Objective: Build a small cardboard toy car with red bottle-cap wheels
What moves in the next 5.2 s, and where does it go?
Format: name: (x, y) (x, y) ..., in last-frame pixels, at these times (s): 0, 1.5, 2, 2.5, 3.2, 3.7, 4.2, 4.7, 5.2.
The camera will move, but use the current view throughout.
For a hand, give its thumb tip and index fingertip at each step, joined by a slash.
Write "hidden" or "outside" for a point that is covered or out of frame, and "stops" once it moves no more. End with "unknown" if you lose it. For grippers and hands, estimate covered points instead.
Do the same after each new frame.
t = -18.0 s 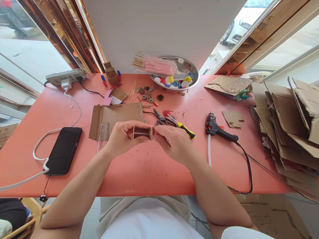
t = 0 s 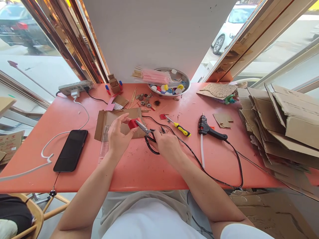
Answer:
small folded cardboard chassis with red side: (132, 125) (131, 115) (129, 115) (133, 118) (134, 118) (133, 118) (133, 119) (133, 120) (131, 121)
thin pink straw: (134, 124) (131, 115) (129, 116) (133, 119) (135, 120) (134, 120) (134, 121) (136, 121) (131, 121)
black hot glue gun: (208, 129) hidden (227, 98) (160, 126) (160, 128) (161, 128) (161, 128) (159, 129) (157, 132)
left hand: (135, 127)/(128, 115) (122, 118)/(129, 111) (123, 120)/(131, 111) (126, 120)/(131, 111) (127, 122)/(131, 111) (127, 122)/(131, 113) (128, 123)/(133, 112) (128, 119)/(130, 124) (133, 121)/(128, 119)

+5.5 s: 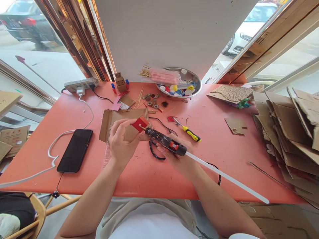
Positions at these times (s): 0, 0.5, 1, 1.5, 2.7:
right hand: (155, 145)/(159, 147) (157, 145)/(158, 146) (156, 143)/(166, 149) (155, 142)/(166, 149) (156, 146)/(160, 148)

